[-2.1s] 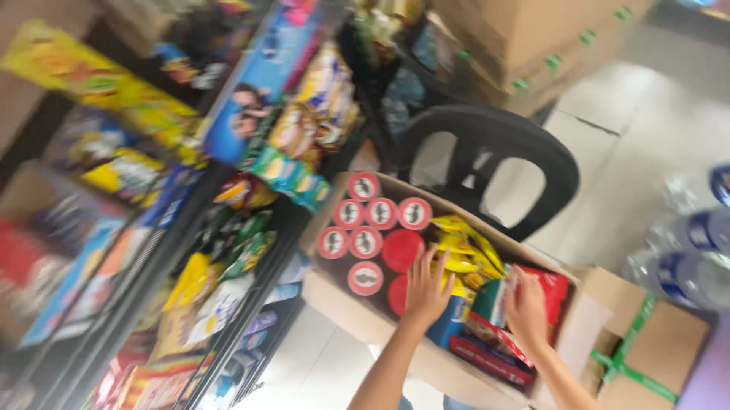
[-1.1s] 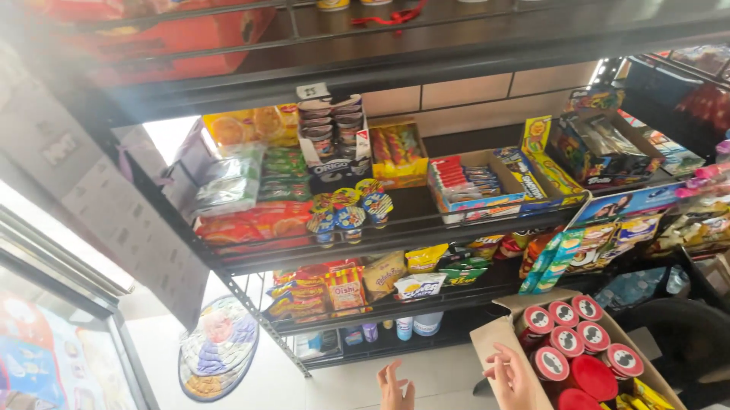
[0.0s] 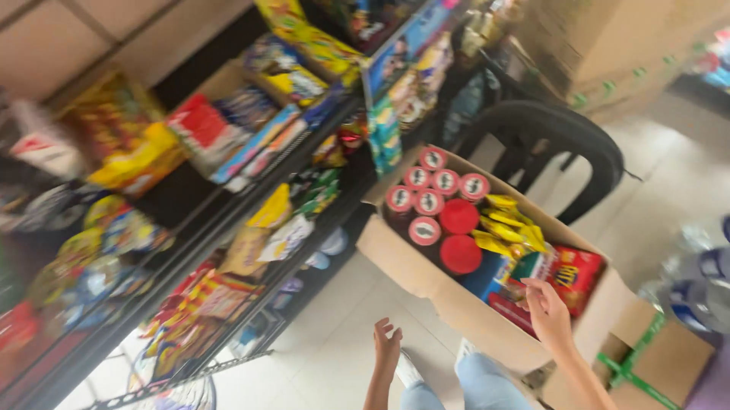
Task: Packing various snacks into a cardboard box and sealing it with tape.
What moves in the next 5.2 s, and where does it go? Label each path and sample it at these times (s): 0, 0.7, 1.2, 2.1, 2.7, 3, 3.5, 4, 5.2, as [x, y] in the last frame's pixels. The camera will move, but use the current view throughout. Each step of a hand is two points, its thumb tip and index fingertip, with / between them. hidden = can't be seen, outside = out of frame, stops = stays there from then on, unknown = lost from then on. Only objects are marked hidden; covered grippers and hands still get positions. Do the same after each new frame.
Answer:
white cardboard box: [488, 260] [496, 232] [476, 239] [486, 213] [474, 199] [479, 197] [487, 201] [495, 191] [500, 197]
left hand: [399, 327]/[385, 315] [376, 251]/[362, 254] [389, 282]/[394, 285] [373, 218]/[364, 215] [379, 199]/[371, 201] [381, 206]/[367, 202] [384, 213]/[374, 209] [428, 147]/[412, 133] [444, 191]/[439, 169]
right hand: [530, 290]/[526, 281] [593, 254]/[607, 238] [575, 242]/[578, 243] [463, 250]/[461, 225] [464, 258]/[463, 234] [470, 266]/[466, 242] [469, 267]/[465, 242] [468, 265]/[465, 241] [492, 216]/[492, 204]

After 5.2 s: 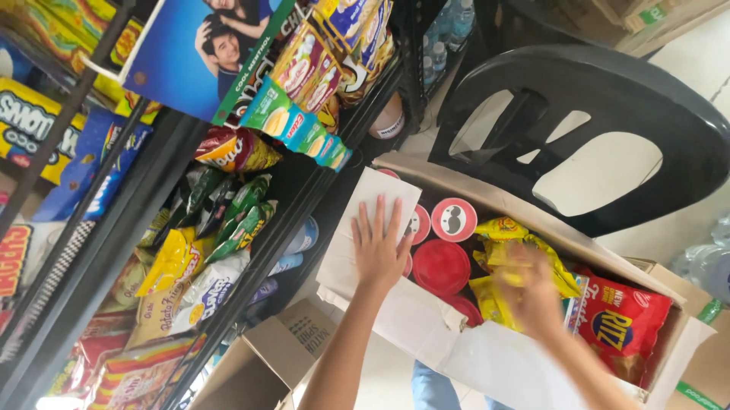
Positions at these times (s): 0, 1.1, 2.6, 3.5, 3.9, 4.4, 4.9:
white cardboard box: [502, 290] [487, 297] [497, 283] [465, 266] [470, 258] [480, 258] [485, 267]
left hand: [412, 233]/[399, 199] [401, 234]/[396, 217] [416, 228]/[417, 209] [388, 267]/[348, 259] [538, 351]/[542, 326] [573, 384]/[578, 378] outside
right hand: [491, 278]/[491, 258] [493, 298]/[484, 259] [572, 352]/[603, 321] [570, 327]/[628, 293] [601, 324]/[637, 288] [614, 319]/[653, 297] [621, 317]/[658, 295]

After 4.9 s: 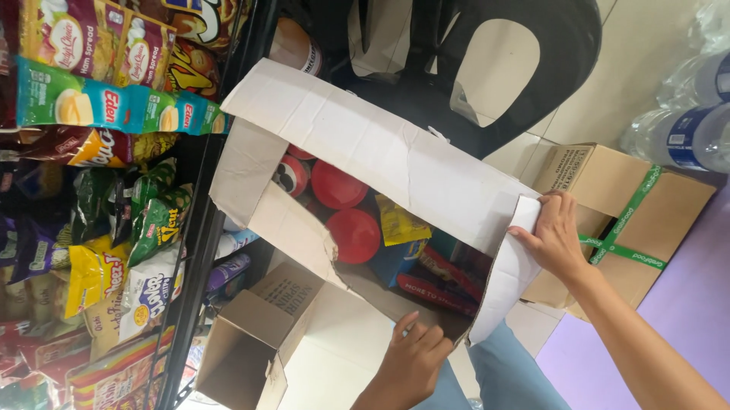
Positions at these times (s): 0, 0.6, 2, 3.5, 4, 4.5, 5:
white cardboard box: [376, 211] [373, 205] [340, 222] [386, 167] stops
left hand: [434, 356]/[443, 349] [444, 353]/[459, 338] [285, 245]/[250, 251] [322, 350]/[311, 344] [240, 409]/[231, 400] outside outside
right hand: [507, 230]/[542, 201] [486, 229]/[530, 197] [320, 160]/[347, 121] [386, 237]/[390, 216] outside/[270, 377] outside outside

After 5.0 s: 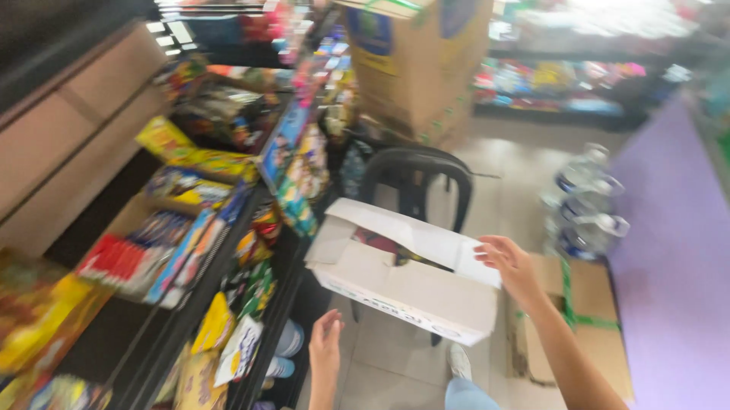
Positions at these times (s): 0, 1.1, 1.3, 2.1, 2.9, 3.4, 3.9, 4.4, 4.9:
roll of clear tape: hidden outside outside [616, 257] outside [289, 361] [260, 342] [252, 340] [241, 324]
left hand: [341, 323]/[340, 313] [677, 250]/[673, 243] outside [576, 261]/[572, 249] outside [290, 386]/[266, 381] [231, 382]/[209, 365] [221, 372]/[225, 357] [206, 355]/[220, 342]
right hand: [493, 247]/[484, 241] outside outside [666, 272]/[641, 260] [373, 395]/[366, 392] [306, 322]/[298, 335] [282, 321]/[275, 327] [275, 306]/[267, 318] [266, 297]/[254, 299]

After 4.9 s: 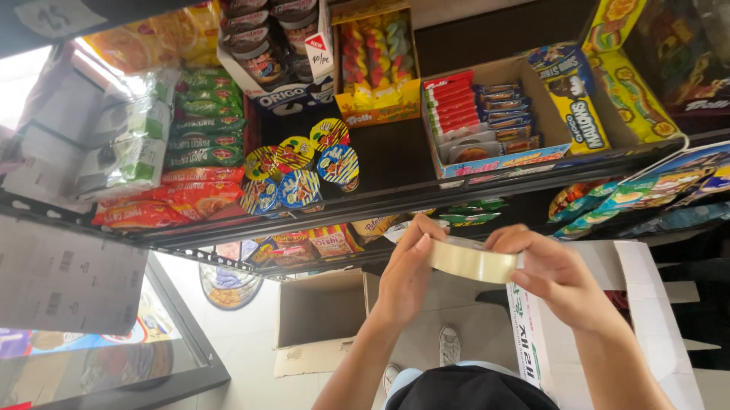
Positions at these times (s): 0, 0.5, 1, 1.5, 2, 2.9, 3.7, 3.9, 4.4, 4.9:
roll of clear tape: [471, 259] [529, 225] [540, 207] [546, 201] [564, 202] [527, 219] [558, 192] [562, 195] [557, 195] [603, 197]
left hand: [432, 241]/[445, 245] [526, 252]/[512, 217] [536, 240]/[530, 206] [475, 217]/[503, 200] [540, 234]/[533, 205] [457, 215]/[471, 194] [524, 189]/[509, 179] [484, 173]/[497, 174] [525, 178]/[513, 181] [523, 161]/[536, 178]
right hand: [510, 275]/[498, 259] [573, 245]/[558, 234] [568, 234]/[563, 218] [624, 227]/[591, 204] [563, 240]/[586, 210] [608, 257]/[580, 224] [598, 220]/[589, 189] [650, 223]/[603, 203] [613, 233]/[596, 203] [697, 218]/[640, 213]

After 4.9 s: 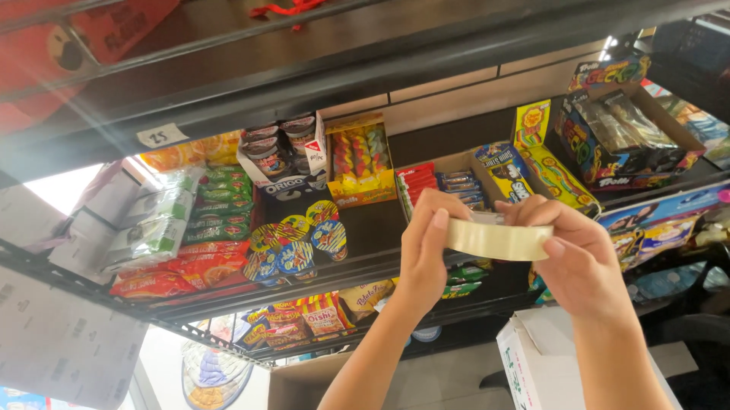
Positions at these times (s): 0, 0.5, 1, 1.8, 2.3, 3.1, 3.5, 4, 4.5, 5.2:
roll of clear tape: [497, 236] [504, 271] [507, 274] [503, 276] [491, 284] [452, 362] [451, 409] outside outside outside
left hand: [438, 214]/[452, 226] [490, 255]/[487, 265] [503, 255]/[499, 261] [500, 260]/[495, 263] [489, 270]/[481, 271] [447, 350]/[442, 347] [447, 396]/[442, 391] [505, 401]/[529, 391] outside outside
right hand: [558, 246]/[531, 248] [542, 281]/[523, 277] [538, 283]/[531, 283] [533, 290]/[522, 294] [516, 307]/[513, 299] [475, 383]/[476, 379] outside outside outside outside

